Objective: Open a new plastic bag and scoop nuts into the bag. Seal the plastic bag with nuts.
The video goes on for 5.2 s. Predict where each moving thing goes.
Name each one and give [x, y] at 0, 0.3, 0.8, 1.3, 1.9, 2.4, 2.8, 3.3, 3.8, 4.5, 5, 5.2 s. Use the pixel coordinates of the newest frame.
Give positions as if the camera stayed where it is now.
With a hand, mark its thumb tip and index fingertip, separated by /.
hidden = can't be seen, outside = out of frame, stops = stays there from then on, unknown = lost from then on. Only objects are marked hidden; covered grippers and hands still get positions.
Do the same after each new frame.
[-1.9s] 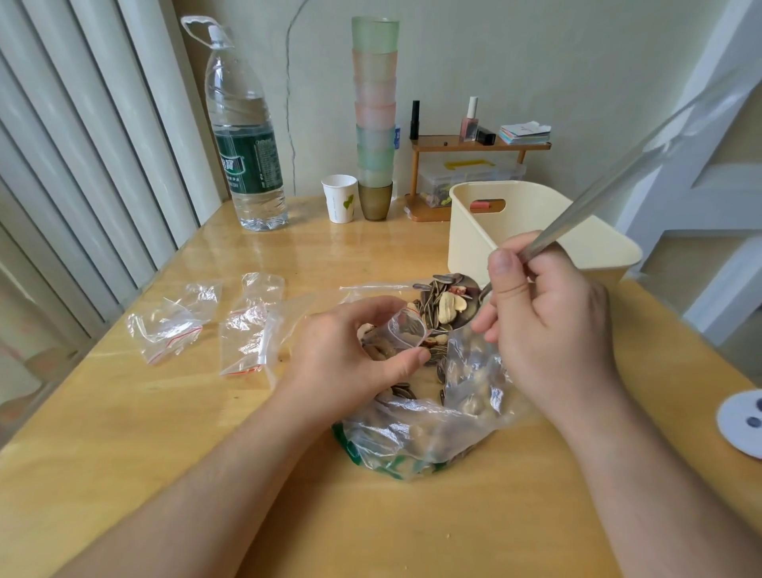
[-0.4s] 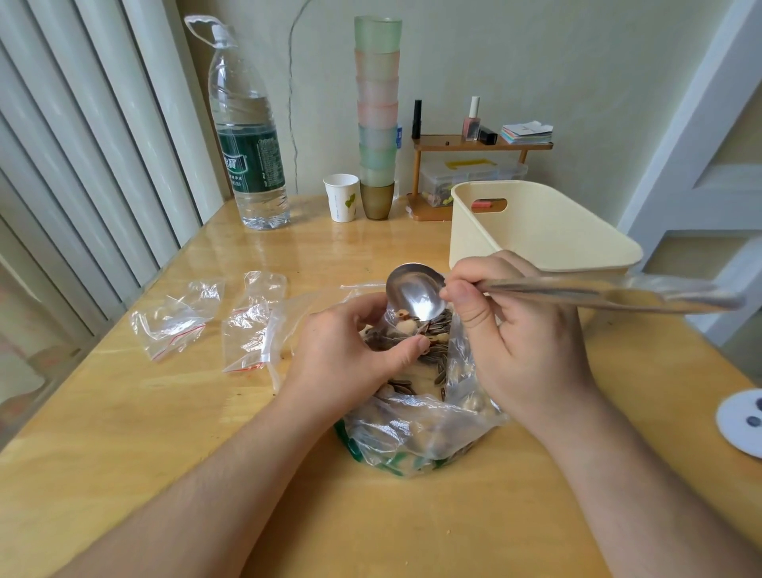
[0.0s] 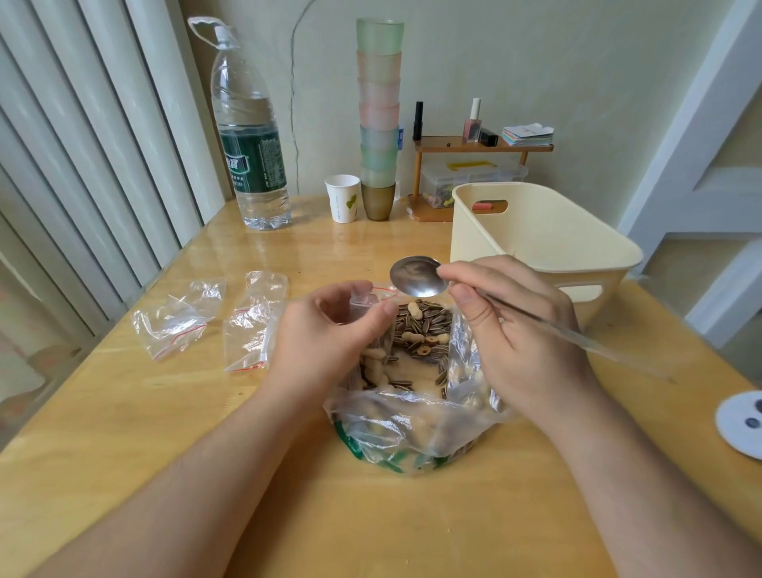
long metal ladle: [512, 310] [482, 346] [450, 434] stops
small clear zip bag: [371, 319] [364, 304] [367, 315] [407, 327] [423, 320] [416, 322] [402, 315] [404, 320] [405, 323] [404, 326] [406, 328] [410, 329]
left hand: [392, 306]/[372, 290] [364, 278]/[356, 257] [334, 268]/[353, 245] [390, 288]/[392, 233] [416, 317]/[417, 305] [398, 296]/[397, 296] [381, 287]/[379, 287] [382, 287]/[385, 293] [378, 288]/[388, 294] [380, 292]/[391, 303] [388, 293]/[396, 301] [392, 295]/[395, 302]
right hand: [464, 279]/[448, 265] [418, 314]/[411, 301] [437, 351]/[397, 353] [416, 307]/[410, 306] [447, 286]/[443, 282] [437, 293]/[443, 263] [435, 295]/[438, 287] [428, 297]/[431, 290] [430, 296]/[432, 294] [426, 302]/[425, 292] [421, 302]/[424, 299] [425, 297]/[426, 299]

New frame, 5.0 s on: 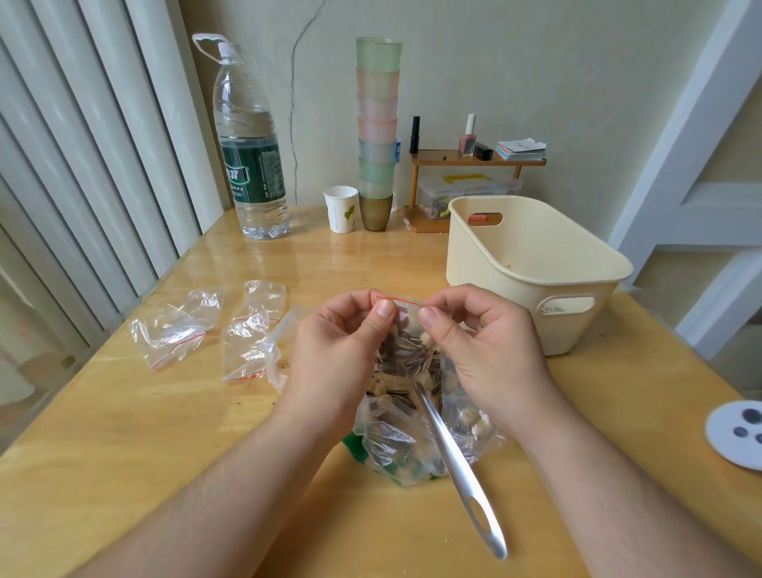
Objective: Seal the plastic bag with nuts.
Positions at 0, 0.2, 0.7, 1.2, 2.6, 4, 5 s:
small clear zip bag: [405, 338] [408, 339] [406, 340] [412, 337] [414, 343] [417, 322] [420, 328]
left hand: [387, 303]/[394, 311] [391, 306]/[394, 312] [386, 307]/[393, 316] [402, 309]/[405, 309] [416, 319]/[404, 322] [377, 296]/[374, 293] [428, 336]/[427, 324]
right hand: [419, 312]/[422, 310] [423, 308]/[425, 309] [419, 310]/[422, 312] [426, 307]/[428, 307] [417, 317]/[427, 316] [441, 302]/[447, 310] [439, 305]/[442, 306]

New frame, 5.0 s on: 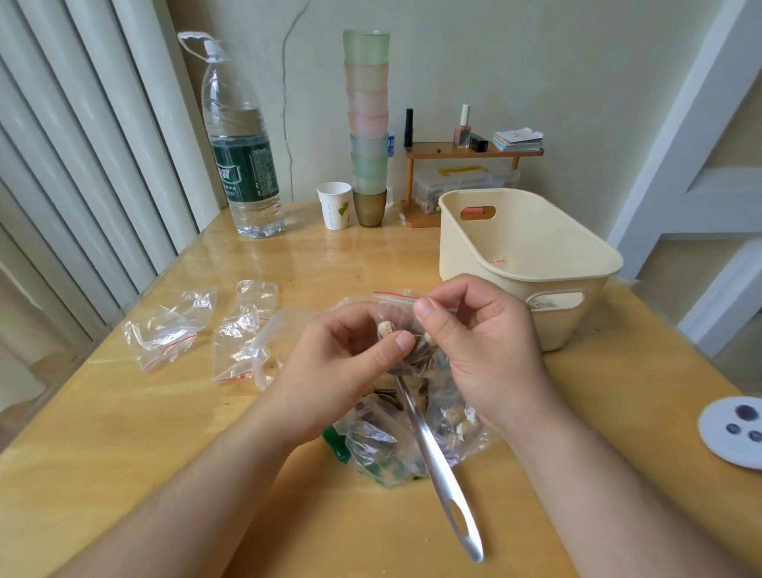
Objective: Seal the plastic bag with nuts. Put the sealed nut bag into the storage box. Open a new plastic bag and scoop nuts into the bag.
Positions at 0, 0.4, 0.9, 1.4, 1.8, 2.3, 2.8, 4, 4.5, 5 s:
small clear zip bag: [399, 329] [438, 258] [585, 160] [547, 213] [520, 249] [509, 245] [509, 238] hidden hidden hidden
small clear zip bag: [238, 347] [238, 347] [238, 347] [238, 347] [238, 347] [238, 347] [238, 347] [238, 347] [219, 327] [392, 280]
cream plastic storage box: [525, 262] [525, 262] [517, 271] [557, 265] [565, 270] [558, 266] [547, 260] [514, 267] stops
left hand: [407, 337]/[408, 324] [425, 272]/[427, 260] [475, 245]/[468, 259] [500, 284]/[481, 287] [500, 300]/[474, 306] [493, 297]/[471, 300] [483, 288]/[463, 294] [216, 349]/[237, 339] [200, 318]/[207, 318] [388, 292]/[377, 264]
right hand: [416, 306]/[419, 307] [438, 283]/[430, 268] [574, 174]/[587, 154] [541, 229]/[545, 209] [499, 271]/[529, 233] [507, 264]/[499, 266] [509, 265]/[490, 262] [360, 344]/[347, 348] [369, 344]/[355, 344] [396, 296]/[406, 285]

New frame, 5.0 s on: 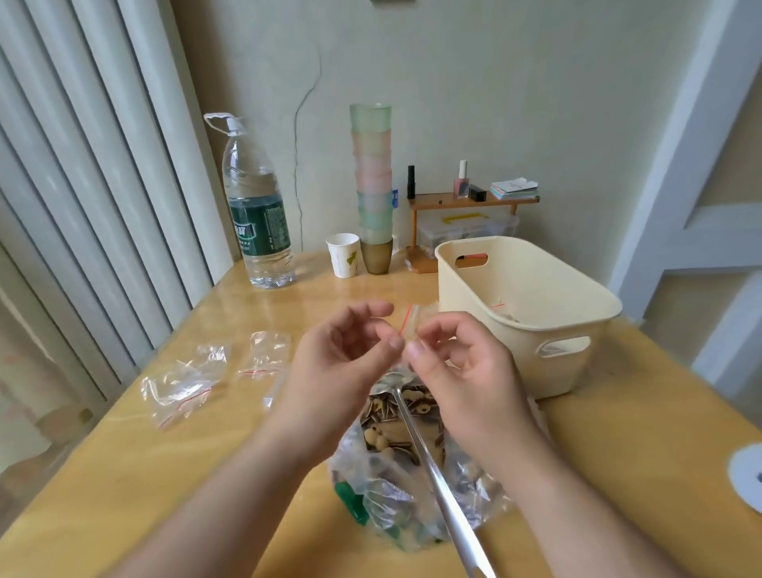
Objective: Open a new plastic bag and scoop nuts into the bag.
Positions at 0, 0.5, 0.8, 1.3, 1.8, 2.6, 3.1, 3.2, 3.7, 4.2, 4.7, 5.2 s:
long metal ladle: [438, 486] [438, 486] [438, 486] [438, 486] [438, 486] [438, 486] [438, 486] [438, 486] [438, 486] [440, 494] [492, 362] [474, 335]
small clear zip bag: [405, 331] [370, 338] [368, 348] [383, 356] [379, 363] [386, 365] [398, 387] [396, 389] [396, 396] [371, 381] [350, 356] [378, 377]
left hand: [402, 345]/[390, 317] [396, 368]/[380, 354] [381, 361]/[388, 366] [402, 383]/[383, 366] [397, 384]/[388, 392] [387, 382]/[377, 393] [425, 438]/[397, 330] [401, 427]/[394, 348] [427, 433]/[402, 348] [387, 392]/[387, 380] [367, 351]/[365, 346] [398, 405]/[390, 363]
right hand: [411, 350]/[419, 338] [377, 351]/[368, 340] [379, 361]/[375, 337] [400, 371]/[390, 350] [391, 397]/[379, 374] [400, 388]/[389, 373] [398, 370]/[394, 384] [397, 371]/[390, 377] [405, 371]/[408, 378] [419, 431]/[391, 434] [436, 355]/[419, 358] [448, 340]/[439, 362]

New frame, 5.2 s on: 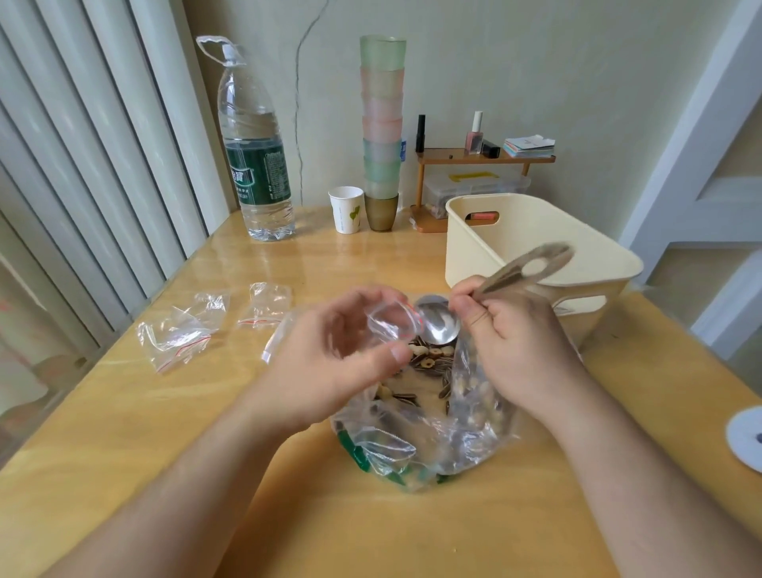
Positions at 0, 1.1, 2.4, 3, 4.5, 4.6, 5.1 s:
long metal ladle: [491, 286] [486, 254] [461, 297] [502, 261] [499, 274] [498, 281] [501, 305]
small clear zip bag: [388, 325] [379, 329] [375, 326] [383, 316] [401, 343] [402, 340] [392, 331]
left hand: [410, 352]/[400, 313] [406, 331]/[372, 350] [396, 297]/[399, 319] [406, 339]/[391, 297] [432, 358]/[403, 311] [431, 355]/[398, 309] [420, 337]/[384, 296]
right hand: [461, 292]/[450, 314] [453, 289]/[451, 331] [436, 306]/[430, 335] [470, 273]/[449, 302] [458, 284]/[459, 310] [456, 283]/[456, 311] [449, 288]/[443, 309]

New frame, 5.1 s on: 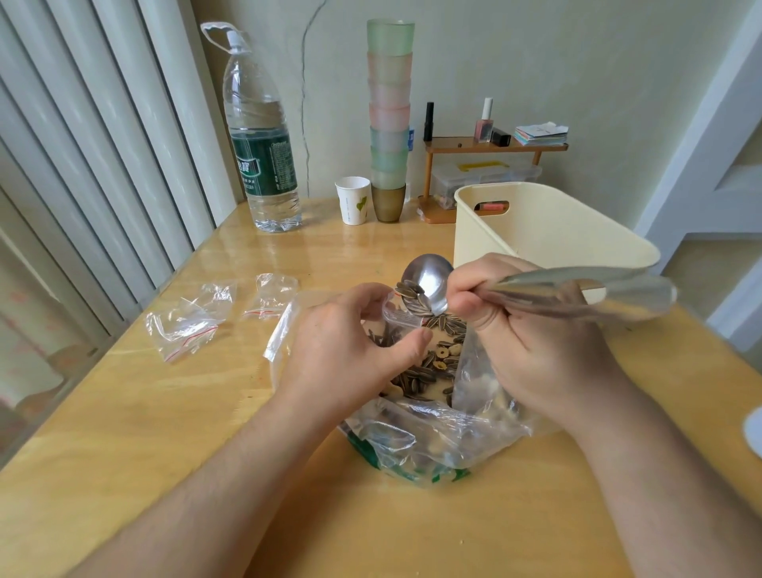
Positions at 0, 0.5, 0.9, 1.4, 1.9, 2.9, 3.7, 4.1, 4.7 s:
long metal ladle: [512, 292] [511, 319] [476, 265] [458, 263] [455, 278] [586, 218] [518, 271] [541, 295] [484, 258]
small clear zip bag: [399, 322] [394, 324] [367, 313] [361, 322] [377, 320] [401, 336] [402, 335] [394, 326] [370, 303]
left hand: [427, 327]/[390, 286] [426, 323]/[389, 288] [384, 293]/[353, 279] [379, 288]/[358, 299] [372, 277]/[370, 298] [428, 354]/[409, 300] [433, 342]/[412, 299] [423, 329]/[400, 292] [374, 283]/[355, 257]
right hand: [457, 277]/[451, 299] [458, 287]/[438, 302] [459, 276]/[469, 321] [440, 297]/[447, 336] [429, 295]/[428, 336] [551, 224]/[520, 261] [468, 276]/[462, 303] [466, 278]/[446, 291] [460, 283]/[476, 325]

